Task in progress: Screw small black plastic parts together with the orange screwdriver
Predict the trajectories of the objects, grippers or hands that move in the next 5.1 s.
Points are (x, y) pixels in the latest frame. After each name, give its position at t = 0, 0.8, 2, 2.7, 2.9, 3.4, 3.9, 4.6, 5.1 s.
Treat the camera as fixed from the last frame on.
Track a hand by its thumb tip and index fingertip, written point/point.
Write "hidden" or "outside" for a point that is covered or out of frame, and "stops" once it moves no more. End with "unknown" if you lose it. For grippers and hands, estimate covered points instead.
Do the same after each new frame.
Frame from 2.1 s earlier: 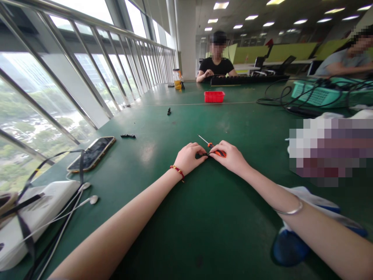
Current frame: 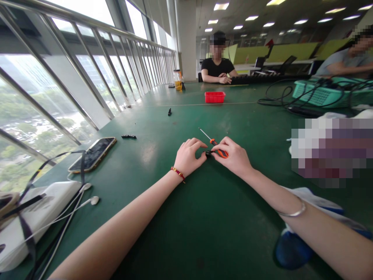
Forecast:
orange and black screwdriver: (216, 145) (221, 143) (216, 147) (216, 147) (218, 144) (235, 127) (225, 126) (223, 129) (223, 128)
small black plastic part assembly: (208, 153) (207, 156) (136, 152) (137, 152) (137, 151) (201, 152) (208, 150) stops
left hand: (204, 153)/(207, 149) (205, 159)/(206, 159) (137, 151)/(135, 150) (135, 149)/(134, 147) (138, 150)/(136, 151) (202, 151)/(201, 153) (210, 152)/(211, 151) stops
right hand: (214, 154)/(212, 152) (220, 148)/(217, 148) (216, 153)/(212, 154) (216, 153)/(212, 154) (215, 156)/(213, 148) (233, 108)/(238, 120) (225, 107)/(228, 119) (221, 111)/(225, 122) (220, 112)/(224, 120)

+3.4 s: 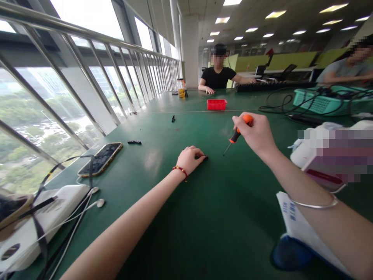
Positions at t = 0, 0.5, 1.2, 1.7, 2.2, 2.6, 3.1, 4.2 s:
orange and black screwdriver: (236, 135) (227, 134) stops
left hand: (205, 157)/(204, 159) (213, 158)/(213, 157) (213, 158)/(213, 157) (213, 159)/(213, 156) (213, 158)/(210, 156) stops
right hand: (234, 118)/(239, 129) (227, 117)/(230, 127) (223, 120)/(227, 130) (222, 121)/(226, 128) (224, 126)/(225, 123) (222, 125)/(226, 127) (224, 122)/(229, 130) (224, 124)/(226, 127)

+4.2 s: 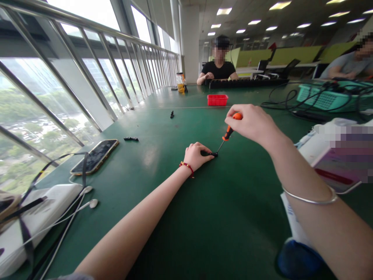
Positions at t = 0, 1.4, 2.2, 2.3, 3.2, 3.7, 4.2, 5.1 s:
orange and black screwdriver: (228, 133) (227, 133) (225, 132) (225, 132) (224, 133) (217, 134) stops
right hand: (226, 119)/(228, 123) (224, 118)/(225, 120) (223, 119)/(226, 119) (220, 118)/(227, 123) (222, 123)/(224, 119) (214, 121)/(220, 126) (214, 121)/(218, 125) (211, 122)/(218, 125)

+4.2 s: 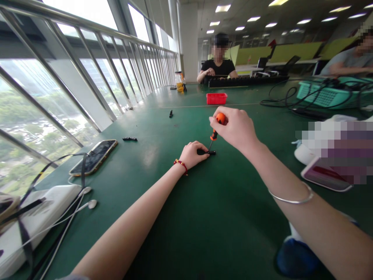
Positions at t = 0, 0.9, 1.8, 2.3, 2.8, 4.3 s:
right hand: (212, 120)/(216, 124) (208, 121)/(216, 124) (212, 124)/(218, 112) (210, 124)/(214, 116) (208, 121)/(215, 120) (212, 117)/(216, 122)

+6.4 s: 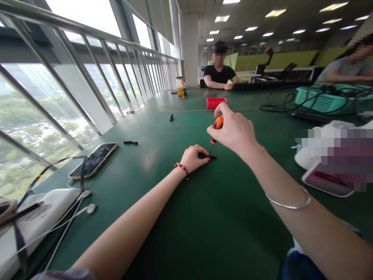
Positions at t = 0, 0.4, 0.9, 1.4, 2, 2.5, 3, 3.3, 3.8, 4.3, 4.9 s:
right hand: (211, 126)/(215, 119) (211, 129)/(217, 117) (209, 127)/(216, 118) (209, 124)/(217, 126) (209, 128)/(215, 119) (205, 126)/(214, 129) (208, 125)/(213, 123) (203, 125)/(211, 124) (207, 129)/(211, 122) (208, 129)/(211, 121) (211, 124)/(215, 127)

